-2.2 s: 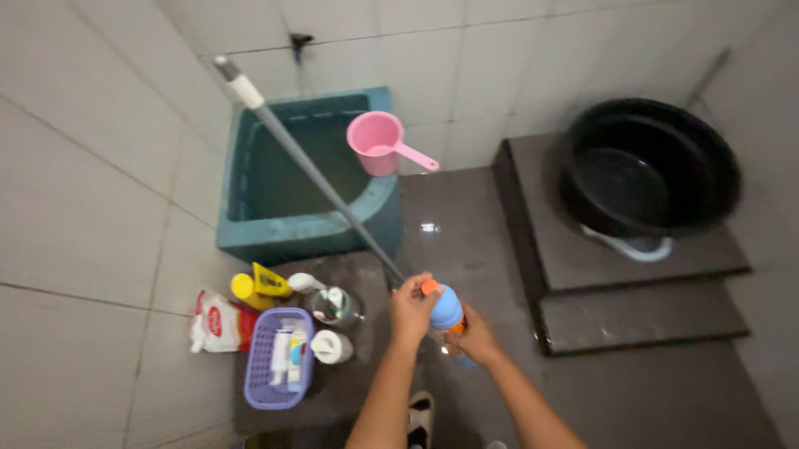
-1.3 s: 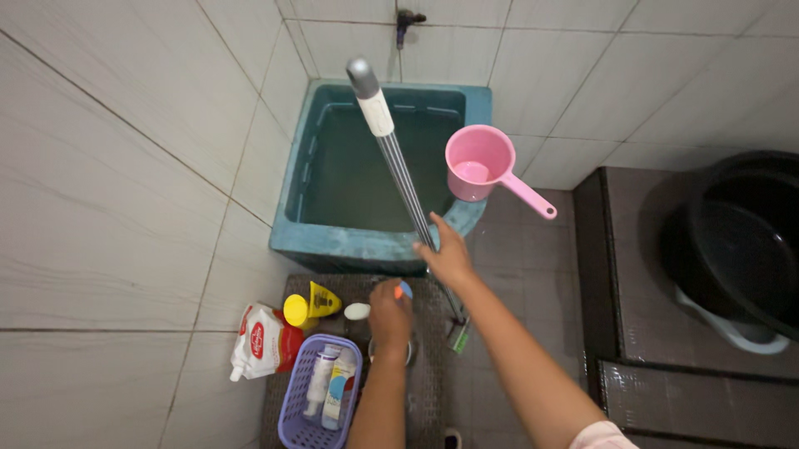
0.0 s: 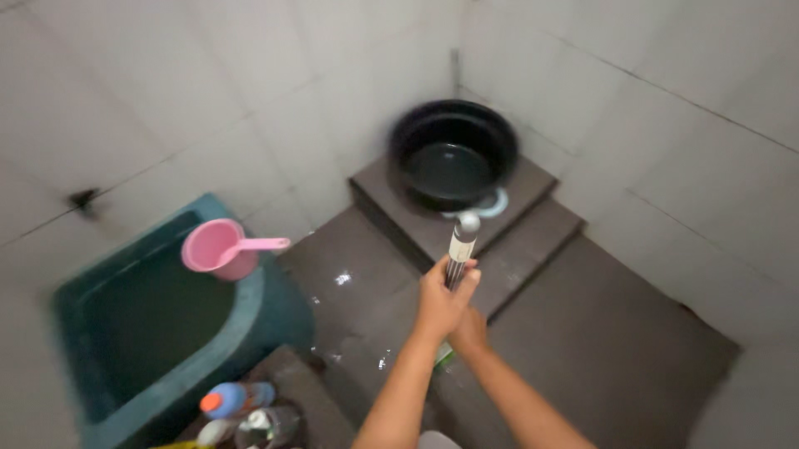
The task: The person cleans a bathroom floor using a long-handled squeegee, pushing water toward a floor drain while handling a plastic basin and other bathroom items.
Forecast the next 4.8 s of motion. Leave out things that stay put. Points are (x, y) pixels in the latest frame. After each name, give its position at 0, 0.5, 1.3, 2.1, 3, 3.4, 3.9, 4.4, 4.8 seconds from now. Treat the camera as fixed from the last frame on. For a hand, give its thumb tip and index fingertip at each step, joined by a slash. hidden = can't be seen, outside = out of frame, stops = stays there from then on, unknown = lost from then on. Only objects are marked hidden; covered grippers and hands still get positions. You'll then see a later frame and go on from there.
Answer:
long-handled floor brush with green head: (454, 272) (644, 339) (716, 380) (695, 243) (675, 253) (704, 274) (728, 288) (788, 322) outside
left hand: (477, 273)/(472, 264) (662, 353)/(656, 339) (645, 380)/(630, 387) (661, 302)/(654, 294) (640, 305)/(628, 300) (661, 334)/(649, 327) (694, 344)/(680, 334) (717, 366)/(699, 357) (771, 412)/(746, 403)
right hand: (441, 310)/(446, 302) (600, 333)/(591, 327) (672, 389)/(692, 410) (652, 282)/(651, 293) (615, 287)/(619, 301) (647, 310)/(654, 327) (655, 321)/(666, 338) (723, 344)/(738, 360) (777, 395)/(798, 414)

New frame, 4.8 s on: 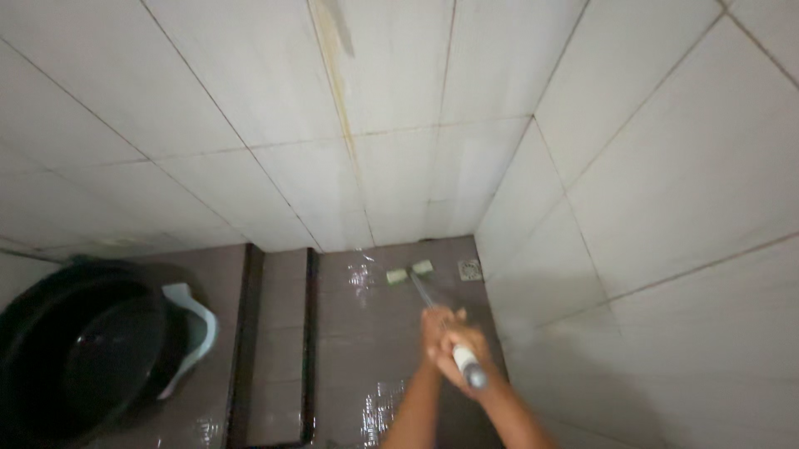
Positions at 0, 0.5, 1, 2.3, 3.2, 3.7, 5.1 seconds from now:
long-handled floor brush with green head: (432, 307) (462, 329) (481, 308) (503, 317) (447, 282) (406, 302) (316, 325)
left hand: (468, 318)/(454, 326) (493, 341)/(476, 350) (506, 328)/(497, 326) (535, 336)/(524, 340) (467, 290)/(458, 296) (432, 311)/(422, 319) (358, 336)/(345, 343)
right hand: (432, 351)/(450, 355) (470, 383)/(493, 389) (489, 359)/(511, 363) (519, 366)/(543, 372) (437, 321)/(451, 323) (397, 346)/(413, 348) (310, 379)/(327, 377)

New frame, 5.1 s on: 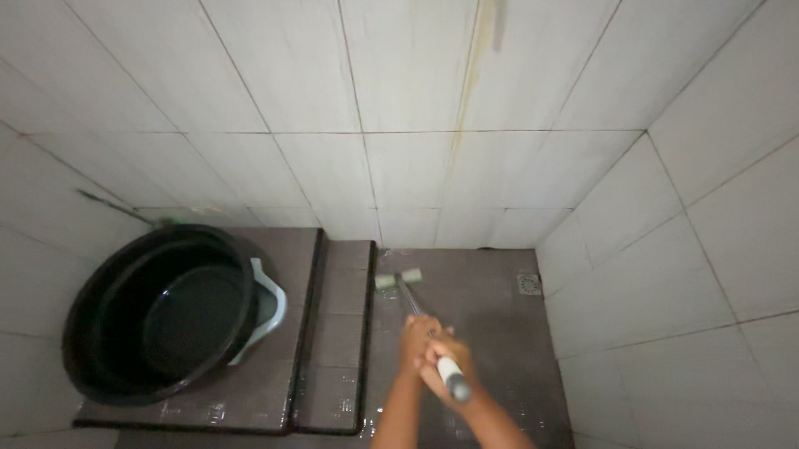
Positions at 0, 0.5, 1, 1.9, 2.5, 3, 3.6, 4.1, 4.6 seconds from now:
long-handled floor brush with green head: (418, 314) (400, 288) (407, 299) (331, 319) (311, 311) (314, 304) (335, 321) (332, 321) (341, 386)
left hand: (451, 332)/(437, 337) (426, 302)/(413, 310) (435, 310)/(421, 319) (365, 326)/(355, 340) (349, 320)/(335, 335) (353, 311)/(339, 325) (369, 331)/(357, 342) (374, 332)/(361, 346) (381, 383)/(370, 393)
right hand: (421, 366)/(440, 367) (388, 332)/(404, 335) (395, 347)/(409, 351) (312, 379)/(329, 382) (292, 373)/(311, 370) (293, 364)/(316, 363) (324, 389)/(345, 387) (326, 390)/(348, 385) outside

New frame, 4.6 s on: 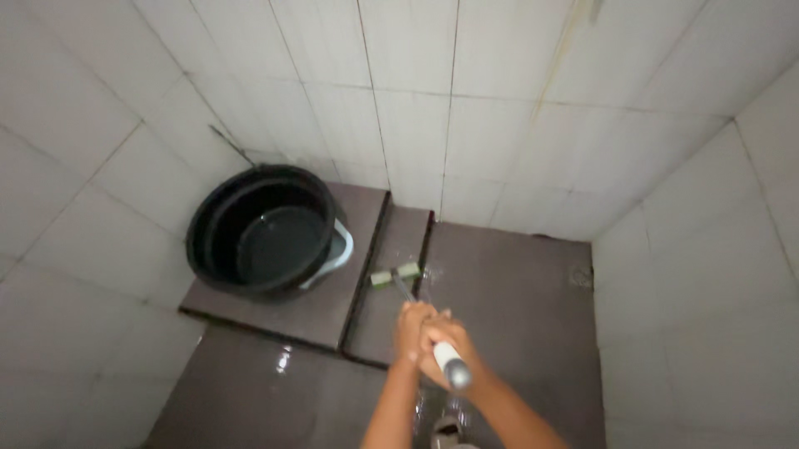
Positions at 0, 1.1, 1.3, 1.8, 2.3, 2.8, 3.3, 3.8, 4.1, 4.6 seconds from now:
long-handled floor brush with green head: (415, 303) outside outside outside outside outside outside outside outside outside
left hand: (444, 317)/(432, 324) outside (432, 431)/(415, 442) outside outside outside outside outside outside outside
right hand: (415, 356)/(436, 353) outside outside outside outside outside outside outside outside outside

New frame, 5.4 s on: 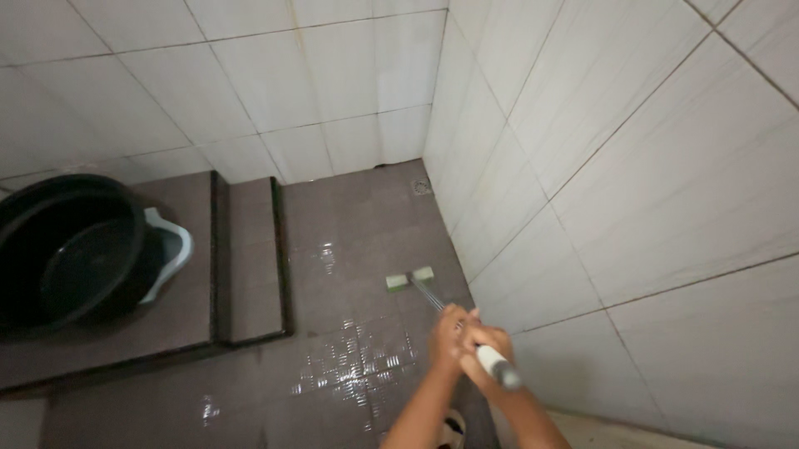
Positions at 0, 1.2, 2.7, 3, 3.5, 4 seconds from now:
long-handled floor brush with green head: (444, 311) (480, 282) (384, 319) (359, 301) (350, 332) (338, 334)
left hand: (473, 317)/(466, 321) (498, 298)/(499, 302) (424, 331)/(416, 340) (393, 305)/(387, 314) (386, 336)/(380, 341) (386, 339)/(379, 347)
right hand: (460, 353)/(477, 355) (494, 327)/(514, 334) (394, 372)/(415, 370) (361, 349)/(378, 347) (354, 389)/(372, 388) (350, 391)/(370, 387)

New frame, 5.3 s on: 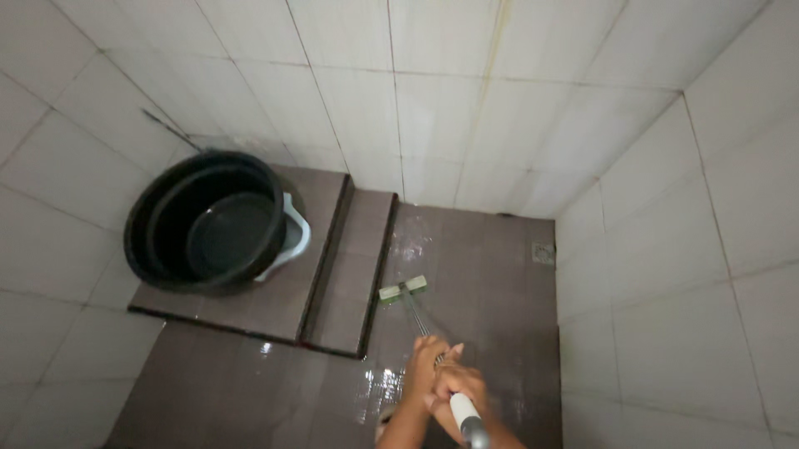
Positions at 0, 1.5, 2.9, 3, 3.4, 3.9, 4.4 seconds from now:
long-handled floor brush with green head: (427, 337) (434, 221) (535, 245) (546, 240) (590, 260) (604, 243) (613, 236)
left hand: (462, 349)/(448, 359) (458, 251)/(448, 250) (555, 274)/(545, 274) (565, 271)/(557, 272) (612, 285)/(603, 285) (617, 273)/(610, 271) (626, 272)/(618, 270)
right hand: (431, 396)/(449, 397) (421, 253)/(434, 257) (535, 275)/(558, 283) (552, 278)/(572, 280) (592, 300)/(617, 308) (606, 283)/(630, 290) (619, 276)/(645, 281)

